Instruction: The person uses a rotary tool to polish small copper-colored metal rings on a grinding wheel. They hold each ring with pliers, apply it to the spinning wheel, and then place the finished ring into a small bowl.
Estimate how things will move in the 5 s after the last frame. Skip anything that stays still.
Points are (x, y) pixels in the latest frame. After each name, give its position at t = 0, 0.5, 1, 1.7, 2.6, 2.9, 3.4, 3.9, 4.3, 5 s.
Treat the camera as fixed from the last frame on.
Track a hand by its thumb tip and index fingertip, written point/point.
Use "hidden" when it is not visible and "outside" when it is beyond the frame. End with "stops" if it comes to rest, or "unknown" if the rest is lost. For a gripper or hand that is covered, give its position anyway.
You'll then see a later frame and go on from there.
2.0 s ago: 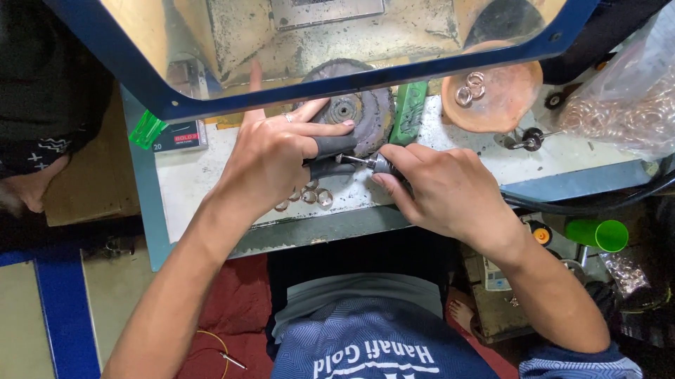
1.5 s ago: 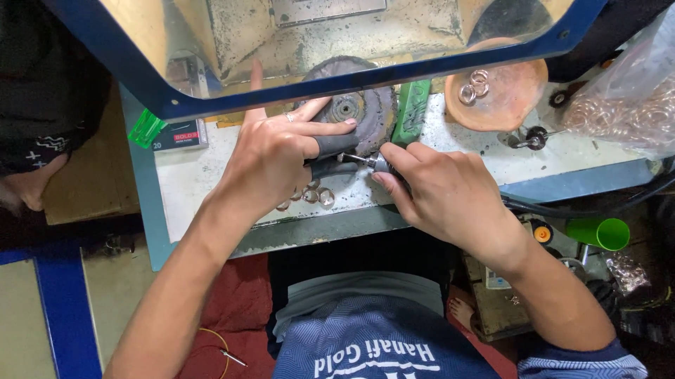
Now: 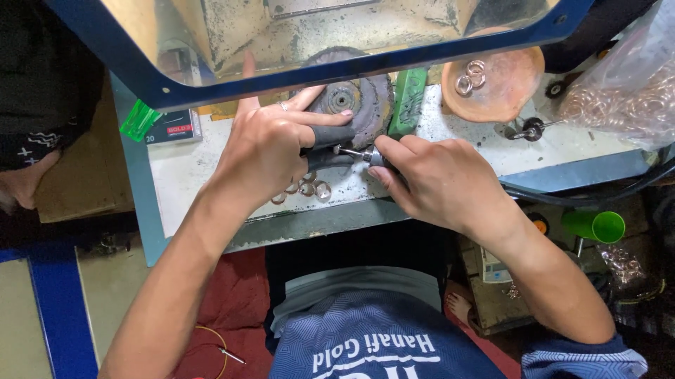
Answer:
left hand: (290, 156)/(277, 165) (292, 155)/(282, 173) (291, 155)/(278, 173) (294, 154)/(294, 182) (294, 157)/(328, 163) (298, 153)/(313, 177) (296, 153)/(322, 170) (296, 153)/(309, 177) (305, 156)/(340, 148) (307, 155)/(342, 152)

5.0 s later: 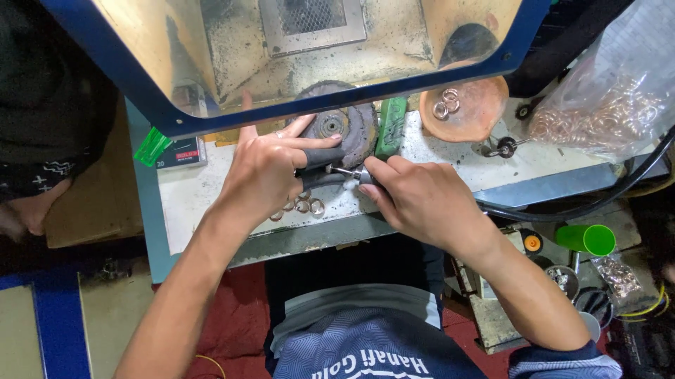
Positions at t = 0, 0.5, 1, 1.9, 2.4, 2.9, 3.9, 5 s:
rotary tool handpiece: (369, 177) (368, 175) (420, 176) (431, 109) (412, 162) (342, 148) (417, 180) (428, 163)
copper-colored ring: (440, 111) (440, 111) (440, 111) hidden hidden (323, 166) (338, 166) (336, 168)
left hand: (301, 176)/(332, 172) (291, 180)/(317, 182) (291, 180)/(296, 207) (269, 198)/(259, 180) (325, 227)/(305, 183) (309, 222)/(304, 195) (314, 183)/(330, 165) (334, 181)/(333, 165)
right hand: (365, 188)/(376, 169) (365, 186)/(378, 172) (409, 187)/(419, 161) (447, 116)/(441, 90) (428, 172)/(416, 147) (327, 164)/(338, 161) (398, 194)/(414, 173) (418, 161)/(433, 154)

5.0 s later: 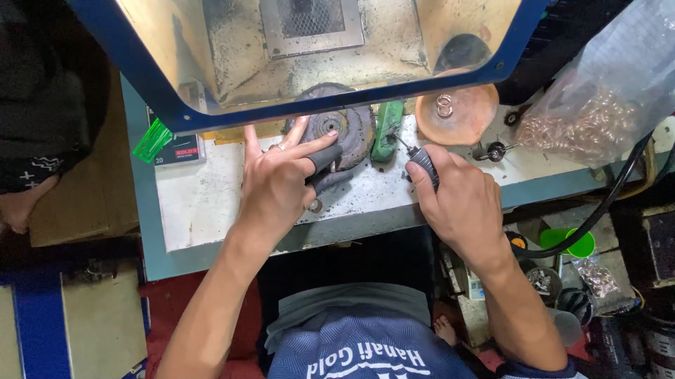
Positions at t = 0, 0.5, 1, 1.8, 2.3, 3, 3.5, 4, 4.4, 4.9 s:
rotary tool handpiece: (423, 163) (429, 163) (376, 183) (371, 180) stops
left hand: (332, 179)/(331, 164) (333, 178)/(330, 163) (295, 175)/(291, 194) (293, 174)/(287, 196) (294, 172)/(292, 198) (296, 175)/(302, 197) (293, 171)/(287, 196) (292, 167)/(287, 194) (291, 170)/(279, 182) (290, 169)/(280, 183)
right hand: (414, 161)/(427, 155) (418, 165)/(430, 149) (371, 195)/(378, 169) (365, 190)/(378, 174) (369, 190)/(374, 165) (366, 189)/(376, 170) (367, 188)/(370, 164) (365, 192)/(371, 168) (364, 189)/(373, 166) (366, 191)/(375, 171)

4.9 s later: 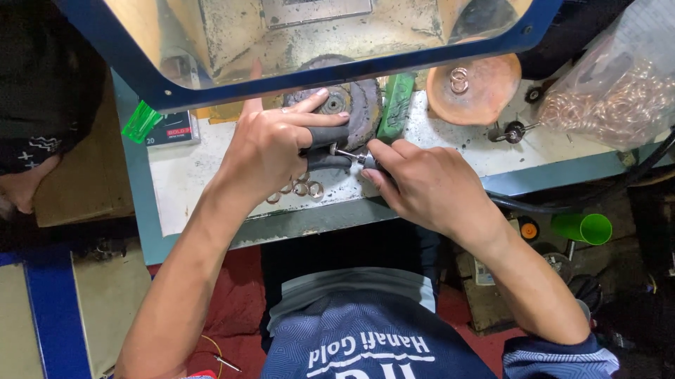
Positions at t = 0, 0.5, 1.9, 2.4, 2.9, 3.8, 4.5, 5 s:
rotary tool handpiece: (372, 161) (373, 158) (375, 159) (376, 159) (376, 158) (490, 108) (449, 73) (374, 159)
left hand: (289, 150)/(277, 166) (290, 150)/(281, 173) (294, 148)/(289, 179) (288, 146)/(293, 180) (288, 147)/(286, 173) (251, 165)/(274, 180) (253, 201)/(227, 155) (291, 182)/(294, 155)
right hand: (370, 175)/(380, 153) (369, 171)/(380, 150) (372, 172)/(374, 146) (373, 171)/(373, 147) (372, 171)/(375, 147) (482, 118)/(493, 89) (451, 81)/(474, 85) (377, 166)/(374, 146)

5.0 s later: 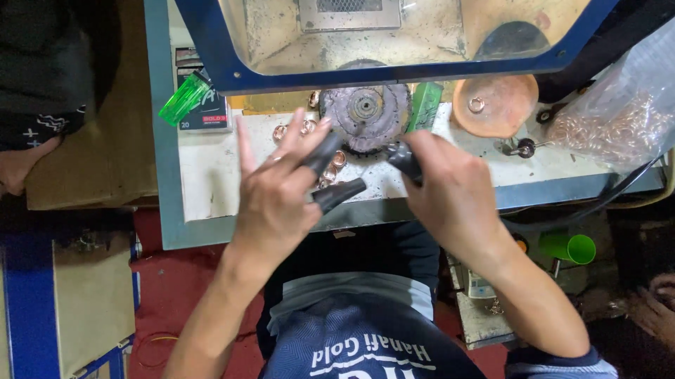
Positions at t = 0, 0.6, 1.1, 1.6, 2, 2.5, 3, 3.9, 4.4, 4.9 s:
rotary tool handpiece: (405, 161) (391, 139) (459, 157) (454, 155) (446, 165) (395, 163) stops
left hand: (326, 176)/(336, 149) (338, 160)/(353, 149) (334, 158)/(354, 142) (357, 159)/(355, 139) (317, 152)/(339, 172) (327, 153)/(369, 147) (318, 146)/(358, 146) (314, 148)/(340, 162) (316, 147)/(356, 155) (318, 147)/(358, 152)
right hand: (406, 169)/(407, 148) (372, 152)/(394, 128) (446, 156)/(464, 151) (445, 151)/(458, 145) (433, 168)/(448, 151) (388, 174)/(405, 163) (390, 174)/(410, 167) (391, 170)/(406, 160) (391, 173)/(398, 151) (389, 171)/(404, 159)

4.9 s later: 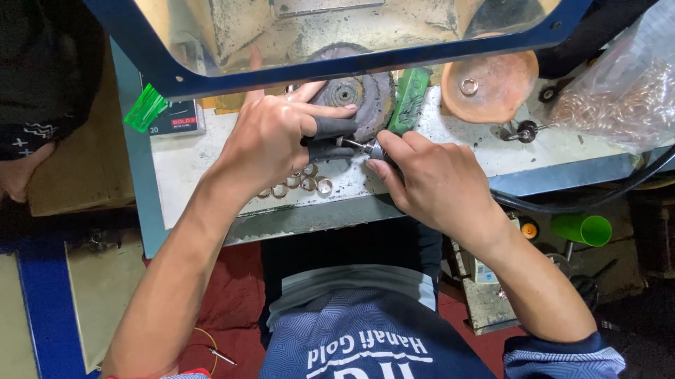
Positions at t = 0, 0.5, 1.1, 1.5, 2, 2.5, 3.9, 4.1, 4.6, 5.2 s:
left hand: (296, 143)/(337, 146) (292, 142)/(339, 144) (292, 142)/(343, 140) (291, 139)/(341, 137) (290, 141)/(348, 125) (288, 145)/(331, 147) (291, 144)/(337, 146) (289, 147)/(341, 148) (296, 146)/(345, 140) (294, 148)/(294, 170)

